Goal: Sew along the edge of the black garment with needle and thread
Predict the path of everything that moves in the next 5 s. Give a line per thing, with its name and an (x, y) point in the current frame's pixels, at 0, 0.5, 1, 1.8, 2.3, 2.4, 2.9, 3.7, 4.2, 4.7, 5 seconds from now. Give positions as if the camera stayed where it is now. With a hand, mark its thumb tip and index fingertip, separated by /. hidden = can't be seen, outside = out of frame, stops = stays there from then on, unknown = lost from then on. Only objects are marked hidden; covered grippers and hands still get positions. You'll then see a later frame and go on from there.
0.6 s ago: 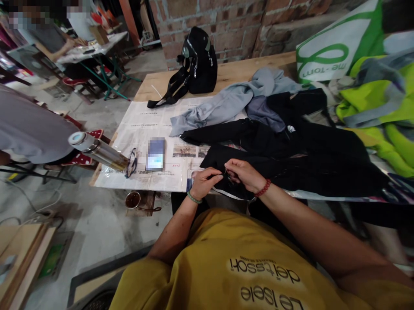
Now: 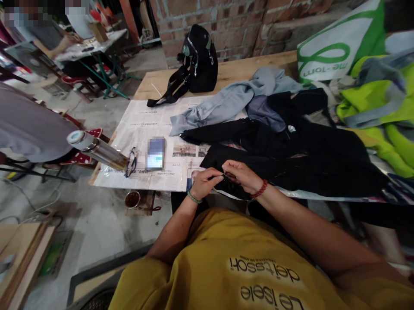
sewing needle with thread: (224, 173) (220, 170) (221, 169) (222, 169) (220, 169) (220, 169) (221, 169) (220, 167) stops
left hand: (223, 177)/(224, 177) (217, 171)/(217, 172) (217, 171)/(217, 171) (219, 172)/(219, 170) (219, 171)/(218, 171) (219, 171)/(219, 171) (221, 174)/(221, 176) (217, 171)/(218, 175) stops
right hand: (221, 166)/(228, 172) (221, 168)/(222, 176) (226, 179)/(221, 171) (225, 173)/(221, 174) (224, 174)/(220, 176) (223, 174)/(220, 175) (223, 170)/(221, 174) (221, 165)/(221, 165) (221, 168)/(224, 166) (224, 168)/(222, 170) (225, 164)/(223, 167)

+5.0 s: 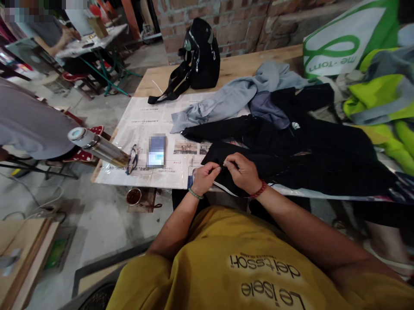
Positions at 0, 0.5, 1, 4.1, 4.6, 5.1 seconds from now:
sewing needle with thread: (224, 164) (241, 143) (253, 151) (249, 161) stops
right hand: (228, 161)/(226, 164) (244, 134)/(245, 140) (256, 147)/(255, 149) (250, 156)/(250, 158) stops

